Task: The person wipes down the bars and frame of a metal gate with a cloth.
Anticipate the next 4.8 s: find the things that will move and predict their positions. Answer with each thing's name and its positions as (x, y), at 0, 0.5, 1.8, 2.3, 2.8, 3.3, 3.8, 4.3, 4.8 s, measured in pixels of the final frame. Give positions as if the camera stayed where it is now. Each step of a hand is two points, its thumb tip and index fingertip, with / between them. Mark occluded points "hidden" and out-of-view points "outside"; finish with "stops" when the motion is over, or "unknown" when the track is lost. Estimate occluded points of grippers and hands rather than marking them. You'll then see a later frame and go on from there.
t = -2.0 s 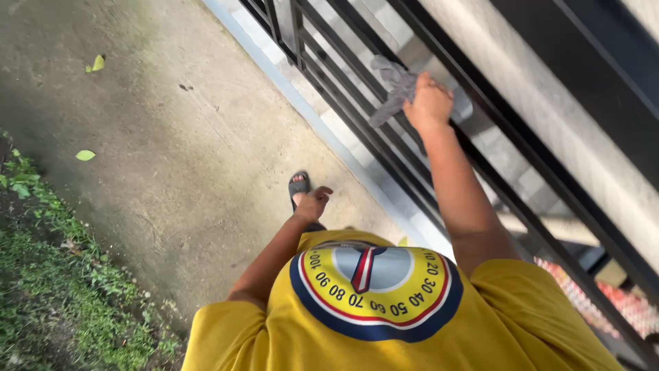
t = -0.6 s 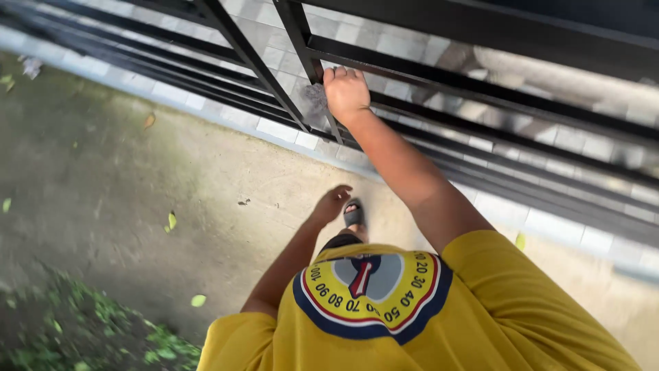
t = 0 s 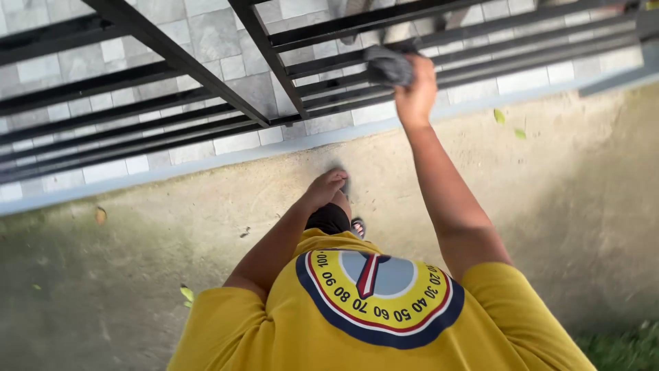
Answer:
gray cleaning cloth: (389, 67) (297, 69) (359, 65) (320, 74) (311, 88) (360, 74) (433, 49) (509, 36) (382, 63)
left hand: (342, 180)/(346, 175) (291, 178)/(296, 173) (249, 162)/(257, 160) (254, 147)/(261, 145) (255, 141)/(262, 141) (258, 133)/(264, 133) (291, 116)/(297, 117) (347, 116)/(351, 117) (293, 139)/(299, 137)
right hand: (398, 84)/(402, 57) (317, 68)/(317, 51) (334, 65)/(363, 71) (295, 90)/(297, 88) (297, 76)/(320, 85) (354, 54)/(377, 76) (428, 28)/(452, 53) (500, 21)/(532, 48) (376, 48)/(401, 66)

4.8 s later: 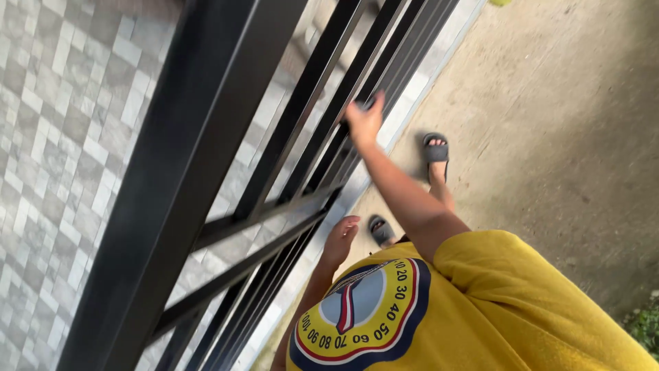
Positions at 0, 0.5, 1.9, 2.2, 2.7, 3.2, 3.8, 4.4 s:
gray cleaning cloth: (364, 106) (321, 178) outside outside outside outside outside outside
left hand: (357, 227)/(359, 219) (343, 242)/(345, 234) (418, 91)/(425, 85) (428, 40)/(436, 37) outside outside outside outside
right hand: (350, 103)/(380, 91) (311, 189)/(323, 170) outside outside outside outside outside outside

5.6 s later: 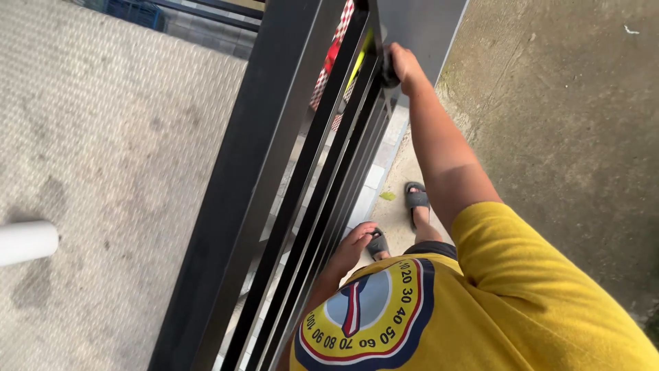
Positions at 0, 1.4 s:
gray cleaning cloth: (389, 70) (376, 136)
right hand: (391, 45)/(382, 53) (373, 140)/(376, 137)

